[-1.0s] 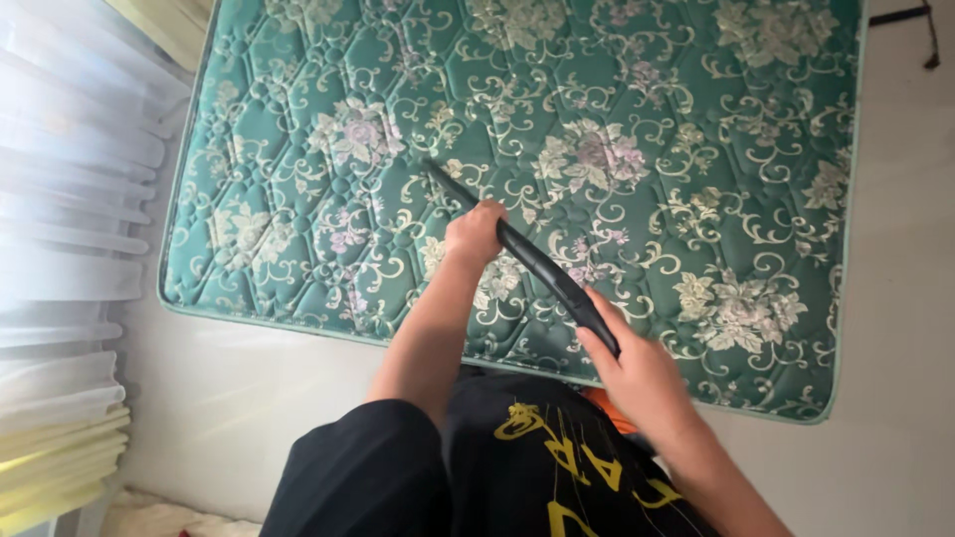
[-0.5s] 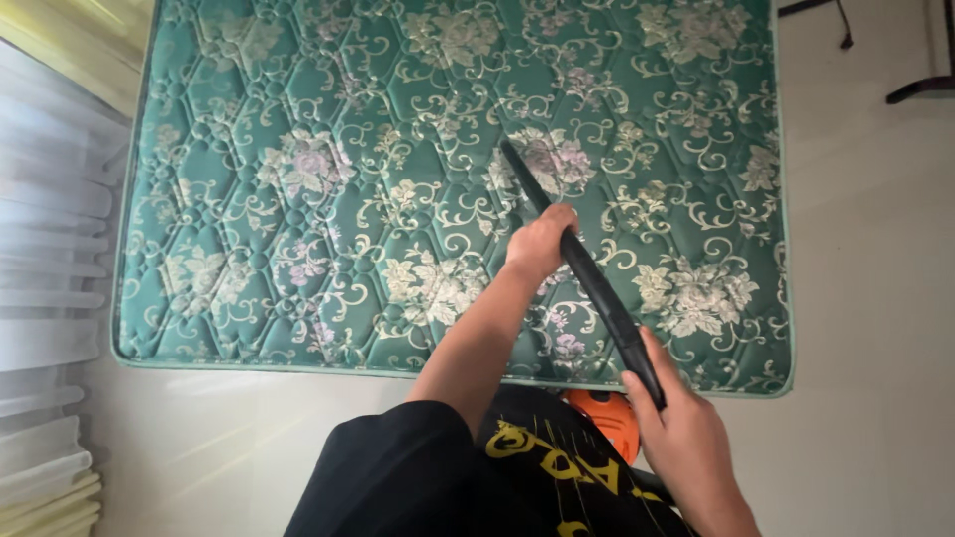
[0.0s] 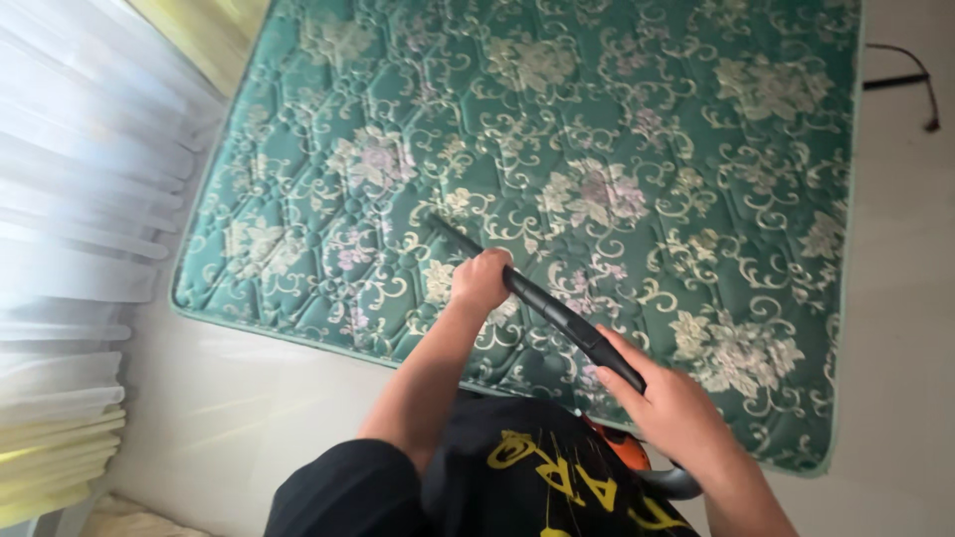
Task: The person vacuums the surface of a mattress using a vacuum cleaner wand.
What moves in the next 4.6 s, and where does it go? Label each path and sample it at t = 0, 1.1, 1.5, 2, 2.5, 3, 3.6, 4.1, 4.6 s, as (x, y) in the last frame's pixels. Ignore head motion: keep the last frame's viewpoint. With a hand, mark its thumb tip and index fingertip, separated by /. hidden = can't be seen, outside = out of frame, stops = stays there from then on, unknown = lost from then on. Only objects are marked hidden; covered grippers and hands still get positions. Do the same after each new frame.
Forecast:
black vacuum cleaner wand: (537, 298) (501, 281) (456, 263) (530, 278) (431, 262) (503, 270) (434, 264) (498, 256) (497, 260)
left hand: (507, 276)/(509, 264) (497, 255)/(502, 245) (443, 254)/(448, 245) (532, 255)/(541, 243) (432, 244)/(436, 235) (501, 245)/(505, 238) (428, 247)/(430, 233) (486, 233)/(491, 225) (493, 230)/(496, 221)
right hand: (600, 371)/(601, 321) (518, 384)/(542, 335) (488, 340)/(508, 304) (524, 389)/(564, 353) (442, 351)/(464, 309) (502, 372)/(540, 343) (463, 349)/(485, 304) (517, 346)/(546, 312) (515, 348)/(535, 294)

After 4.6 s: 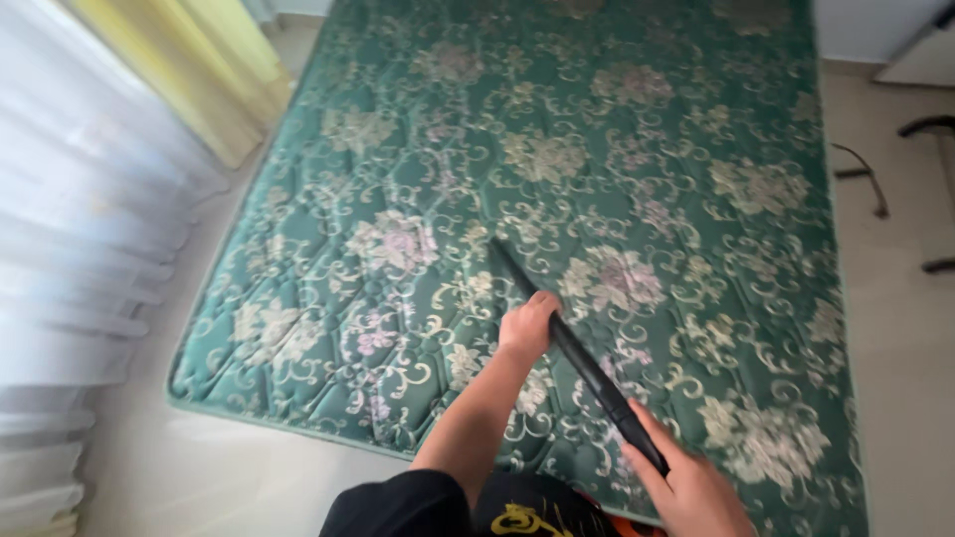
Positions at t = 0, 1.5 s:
black vacuum cleaner wand: (576, 352) (536, 348)
left hand: (555, 321)/(558, 313) (516, 327)/(524, 309)
right hand: (627, 445)/(635, 388) (568, 440)/(586, 401)

